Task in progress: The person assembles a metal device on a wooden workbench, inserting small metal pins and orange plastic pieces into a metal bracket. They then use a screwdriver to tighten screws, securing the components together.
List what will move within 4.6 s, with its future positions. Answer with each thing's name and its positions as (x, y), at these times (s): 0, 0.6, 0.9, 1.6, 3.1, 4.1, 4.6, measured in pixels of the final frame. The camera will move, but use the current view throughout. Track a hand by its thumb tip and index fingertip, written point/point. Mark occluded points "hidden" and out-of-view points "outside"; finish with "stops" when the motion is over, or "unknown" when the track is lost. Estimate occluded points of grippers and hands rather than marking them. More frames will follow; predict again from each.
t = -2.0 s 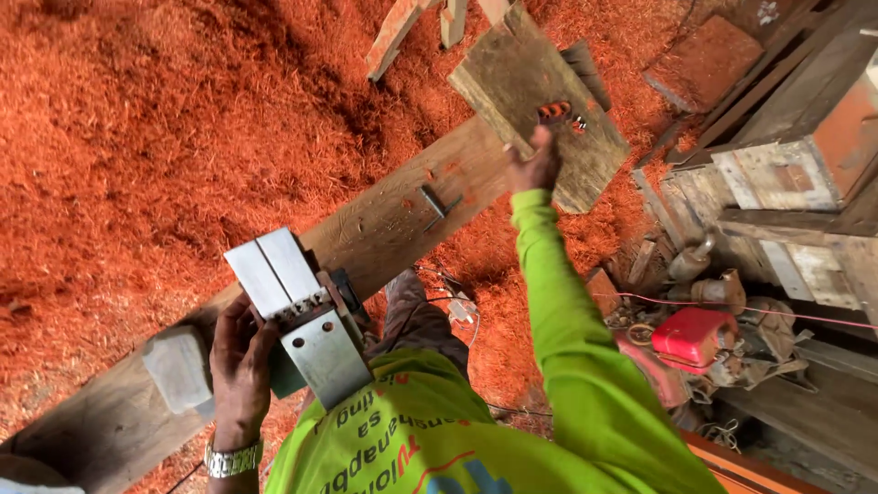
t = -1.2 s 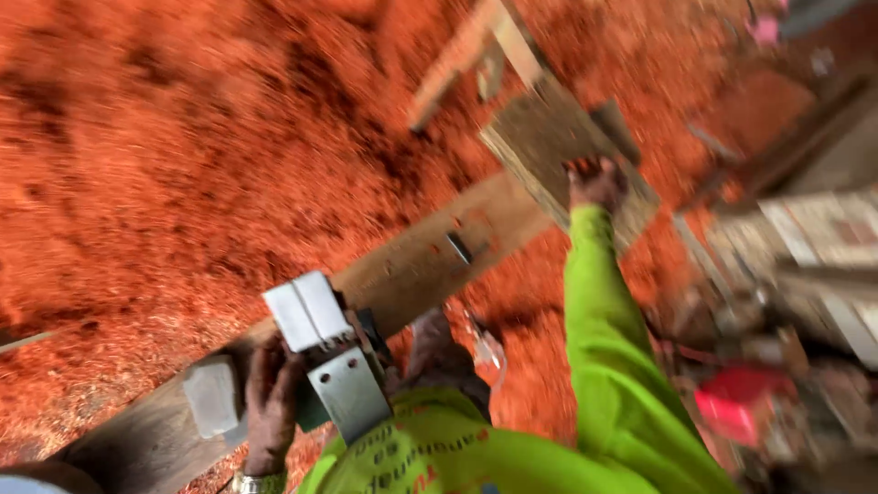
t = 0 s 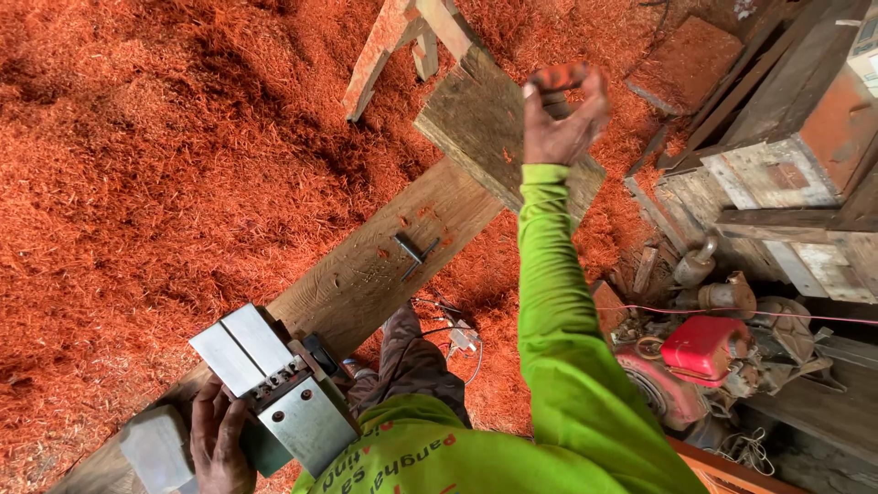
orange blade clamp plate with three holes: (560, 78) (534, 69) (445, 203) (405, 264) (315, 380) (299, 357) (302, 354)
green electric planer with metal sole: (274, 388) (280, 385) (285, 380) stops
left hand: (238, 413)/(226, 376) (241, 409)/(230, 372) (242, 407)/(231, 367) (248, 403)/(223, 375) (292, 422)/(277, 432) (266, 401)/(257, 404) (270, 401)/(262, 403)
right hand: (527, 77)/(595, 69) (509, 76)/(579, 51) (429, 211)/(458, 189) (450, 261)/(409, 260) (339, 378)/(344, 371) (321, 356)/(323, 353) (326, 359)/(321, 353)

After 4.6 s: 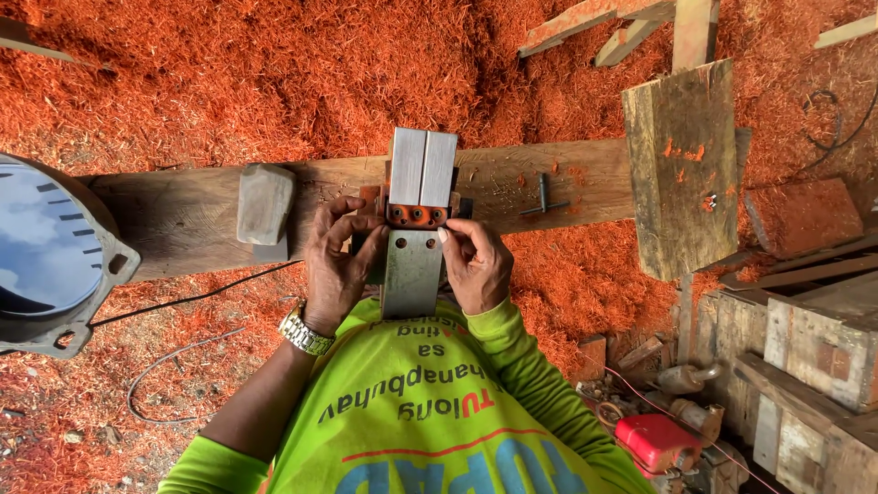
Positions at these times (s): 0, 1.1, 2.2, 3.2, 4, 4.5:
green electric planer with metal sole: (416, 225) (412, 222) (410, 215) (411, 204) (423, 232) (424, 234)
left hand: (387, 228)/(381, 225) (381, 225)/(372, 190) (370, 209)/(360, 174) (383, 212)/(433, 210) (384, 225)/(372, 205) (388, 222)/(378, 207)
right hand: (446, 232)/(448, 225) (708, 233)/(709, 227) (705, 215)/(704, 210) (416, 270)/(406, 256) (471, 232)/(463, 220) (456, 228)/(451, 218)

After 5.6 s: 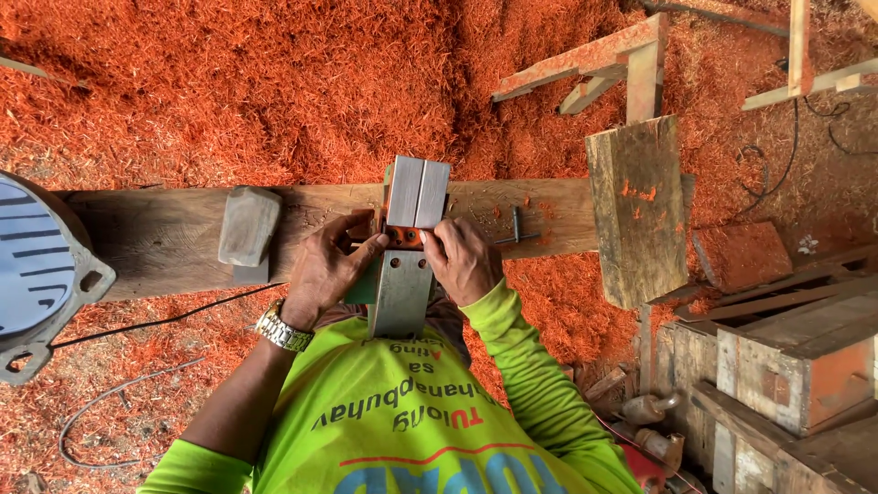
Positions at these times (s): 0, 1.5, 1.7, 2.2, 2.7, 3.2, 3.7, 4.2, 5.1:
orange blade clamp plate with three holes: (406, 237) (400, 226) stops
green electric planer with metal sole: (407, 246) (406, 235) (402, 236) (394, 235) stops
left hand: (388, 241)/(369, 222) (383, 229)/(371, 209) (385, 229)/(373, 208) (379, 227)/(363, 208) (378, 225)/(364, 208) (379, 221)/(362, 204) (377, 221)/(360, 201) (382, 221)/(364, 206) (381, 217)/(356, 221)
right hand: (427, 233)/(436, 239) (429, 231)/(437, 228) (428, 232)/(434, 227) (439, 235)/(454, 237) (437, 238)/(445, 229) (441, 233)/(444, 230) (433, 230)/(448, 238) (433, 231)/(448, 237) (430, 235)/(441, 239)

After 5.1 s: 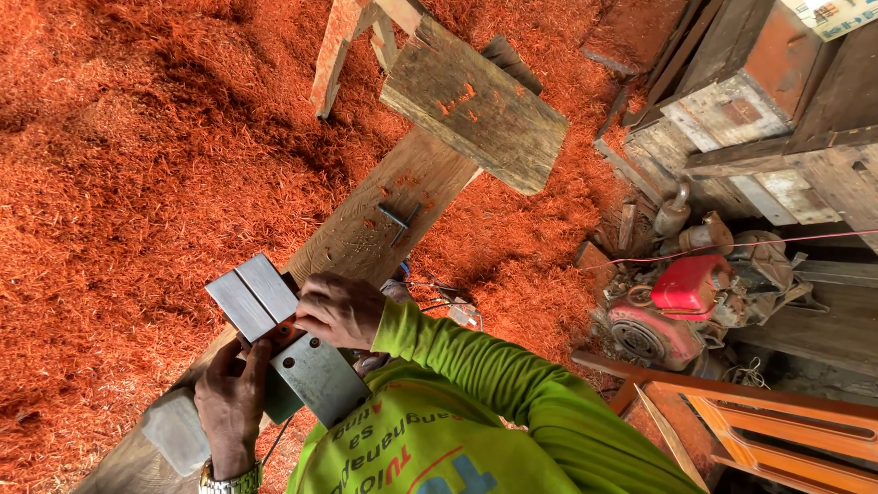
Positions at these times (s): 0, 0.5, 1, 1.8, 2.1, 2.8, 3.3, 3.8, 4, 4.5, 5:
left hand: (263, 340)/(255, 358) (262, 341)/(252, 349) (263, 340)/(248, 346) (260, 339)/(246, 345) (258, 341)/(245, 344) (261, 341)/(249, 348) (263, 339)/(252, 350) (267, 344)/(254, 348) (267, 339)/(254, 344) (273, 338)/(261, 344) (274, 339)/(264, 348)

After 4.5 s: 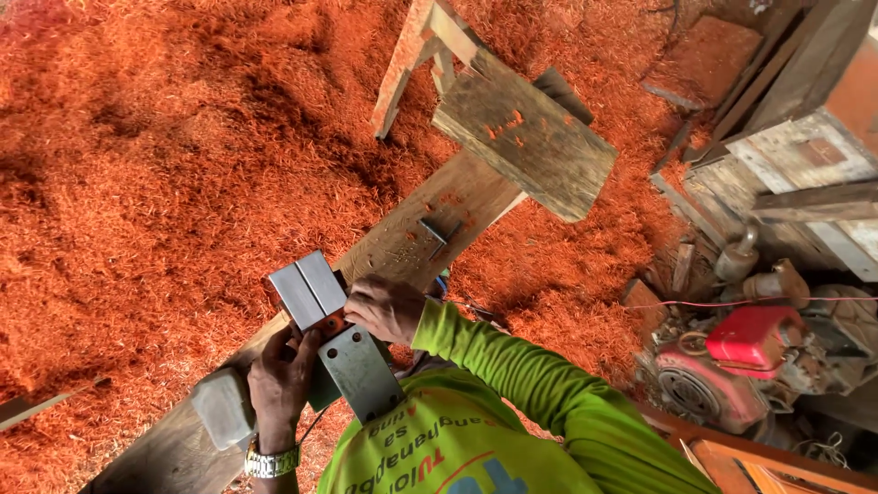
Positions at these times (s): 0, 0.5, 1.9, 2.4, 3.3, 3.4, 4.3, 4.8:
orange blade clamp plate with three holes: (331, 325) (329, 328) (331, 328) (329, 326) hidden hidden (306, 345) (306, 345)
green electric planer with metal sole: (336, 333) (336, 335) (336, 335) (336, 334) (314, 343) (314, 343) (314, 343) (312, 352)
left hand: (314, 336)/(302, 340) (315, 337)/(304, 345) (319, 338)/(300, 335) (316, 336)/(299, 330) (257, 364)/(309, 322) (264, 362)/(314, 320) (293, 379)/(333, 346) (284, 379)/(287, 363)
right hand: (349, 315)/(355, 309) (346, 315)/(352, 312) (345, 316)/(346, 315) (343, 312)/(346, 313) (322, 373)/(304, 367) (322, 377)/(307, 375) (329, 394)/(322, 394) (330, 330)/(317, 331)

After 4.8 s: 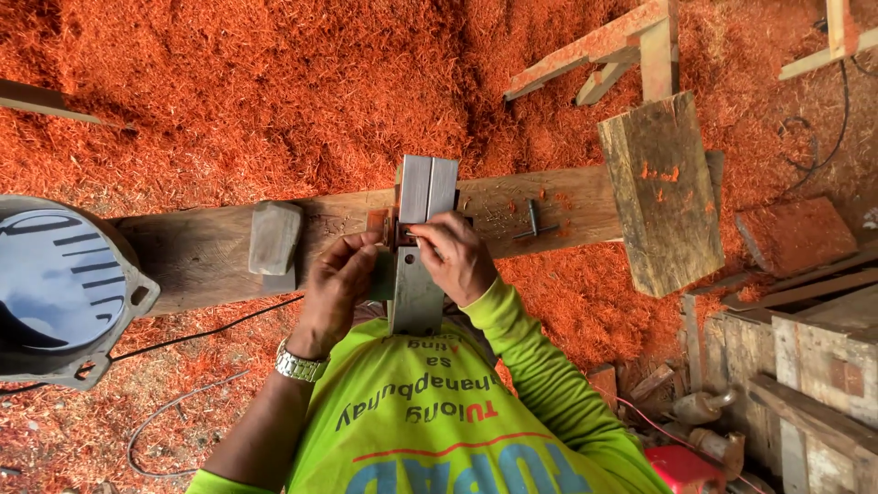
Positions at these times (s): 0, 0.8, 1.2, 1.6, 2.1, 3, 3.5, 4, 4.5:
left hand: (371, 248)/(377, 236) (390, 254)/(383, 239) stops
right hand: (423, 237)/(416, 230) (411, 235)/(405, 231) (408, 232)/(416, 233) (402, 237)/(422, 232) (401, 234)/(416, 239) stops

